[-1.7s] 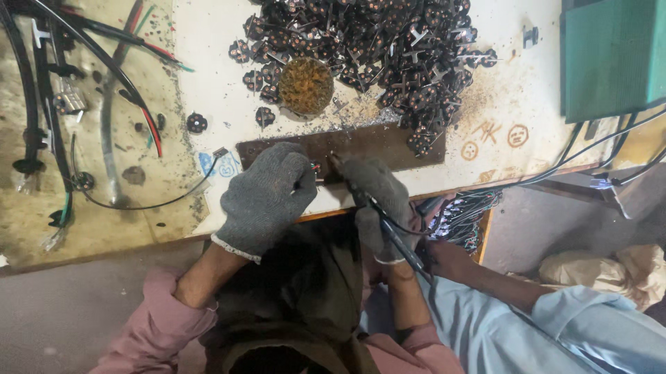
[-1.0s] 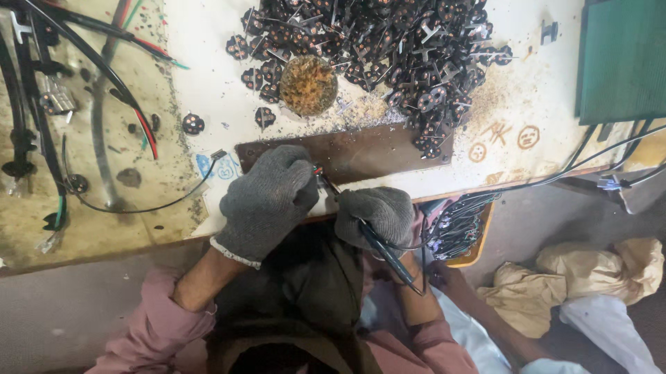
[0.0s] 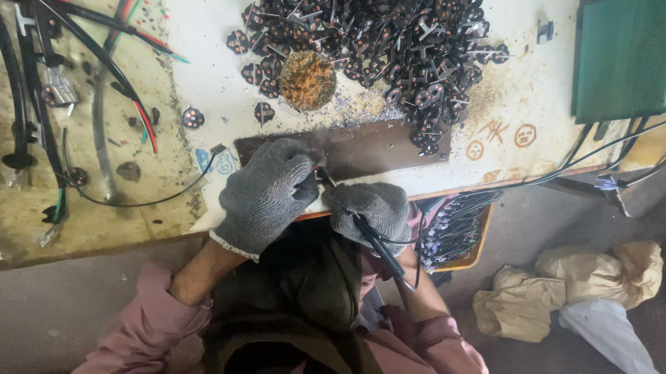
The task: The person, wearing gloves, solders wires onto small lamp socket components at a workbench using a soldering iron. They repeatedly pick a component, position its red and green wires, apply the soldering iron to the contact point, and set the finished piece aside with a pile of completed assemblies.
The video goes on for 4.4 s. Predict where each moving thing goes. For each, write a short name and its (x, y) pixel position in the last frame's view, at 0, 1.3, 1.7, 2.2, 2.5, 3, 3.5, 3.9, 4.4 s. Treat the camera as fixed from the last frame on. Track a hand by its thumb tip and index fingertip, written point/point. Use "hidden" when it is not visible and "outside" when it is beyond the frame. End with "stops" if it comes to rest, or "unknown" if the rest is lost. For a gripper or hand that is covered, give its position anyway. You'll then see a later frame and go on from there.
blue-handled soldering iron: (366, 231) (432, 243) (326, 193) (377, 196) (359, 187) (367, 190) (437, 219) (360, 191) (385, 196)
black cable with red and green wires: (310, 179) (293, 180) (283, 183) (279, 174) (288, 171) (294, 170) (304, 172) (287, 177) hidden
small black lamp socket: (317, 169) (300, 173) (294, 170) (286, 166) (295, 164) (302, 165) (314, 169) (325, 169) hidden
left hand: (309, 178)/(308, 167) (294, 185)/(289, 178) (280, 186)/(274, 182) (279, 174)/(272, 168) (288, 174)/(280, 168) (293, 173)/(288, 162) (304, 175)/(299, 169) (285, 193)/(277, 171) unknown
right hand: (345, 209)/(345, 194) (426, 203)/(411, 202) (291, 156)/(302, 142) (362, 173)/(359, 149) (336, 160)/(351, 137) (356, 168)/(357, 135) (417, 178)/(406, 181) (328, 164)/(352, 149) (371, 146)/(383, 137)

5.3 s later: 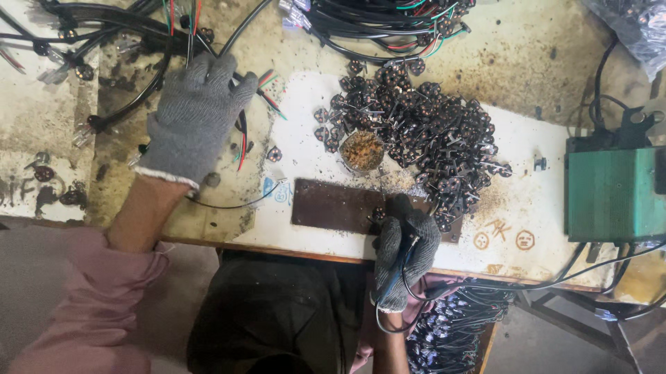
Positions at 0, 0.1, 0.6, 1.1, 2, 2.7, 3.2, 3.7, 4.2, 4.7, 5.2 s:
blue-handled soldering iron: (400, 260) (401, 258) (403, 280) (390, 290) (382, 289) (382, 282) (393, 281) (369, 286) (391, 290) (379, 288) (393, 288)
curved black cable with red and green wires: (198, 57) (199, 59) (230, 179) (340, 282) (339, 276) (341, 275) (345, 287) (326, 245) (344, 284) (334, 269) (347, 279)
black cable with clear connector: (187, 57) (190, 50) (214, 123) stops
left hand: (244, 113)/(250, 92) (228, 100)/(241, 85) (214, 173)/(218, 163) (334, 267)/(338, 261) (326, 256)/(327, 244) (329, 261)/(332, 251) (340, 267)/(343, 247) (324, 243)/(328, 236) (328, 265)/(327, 259) (330, 266)/(330, 256) (339, 264)/(337, 256)
right hand: (391, 223)/(409, 217) (390, 223)/(408, 217) (385, 258)/(394, 234) (383, 243)/(384, 249) (346, 267)/(364, 246) (341, 263)/(360, 246) (359, 260)/(389, 243) (335, 264)/(361, 240) (358, 262)/(387, 243) (342, 265)/(364, 247) (348, 273)/(369, 252)

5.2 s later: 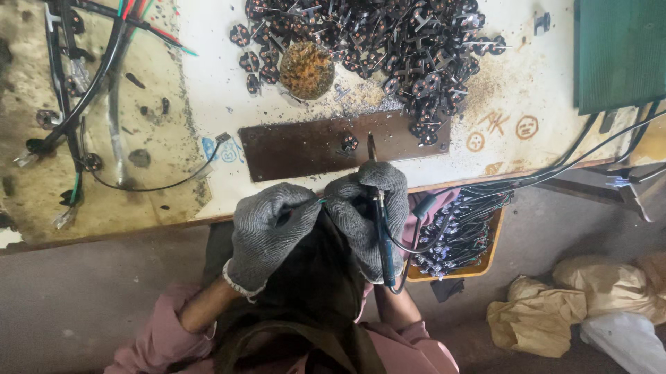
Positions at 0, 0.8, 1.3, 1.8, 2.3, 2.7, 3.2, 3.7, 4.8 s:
blue-handled soldering iron: (381, 216) (378, 191) (359, 190) (383, 219) (367, 222) (366, 223) (373, 225) (364, 220) (396, 195)
curved black cable with red and green wires: (331, 218) (262, 142) (275, 167) (293, 169) (296, 168) (303, 175) (304, 176) (304, 179) (305, 162)
small black lamp socket: (350, 143) (348, 145) (319, 155) (314, 149) (311, 152) (316, 153) (315, 153) (316, 155) (318, 149)
left hand: (316, 207)/(311, 199) (286, 135)/(274, 127) (294, 162)/(285, 155) (304, 168)/(301, 155) (304, 171)/(301, 155) (311, 172)/(308, 155) (311, 175)/(308, 154) (309, 178)/(307, 153) (313, 160)/(305, 153)
right hand: (330, 213)/(348, 184) (347, 159)/(363, 134) (315, 170)/(337, 146) (357, 194)/(354, 180) (353, 216)/(349, 193) (340, 207)/(339, 190) (343, 209)/(344, 188) (334, 203)/(333, 186) (373, 164)/(367, 162)

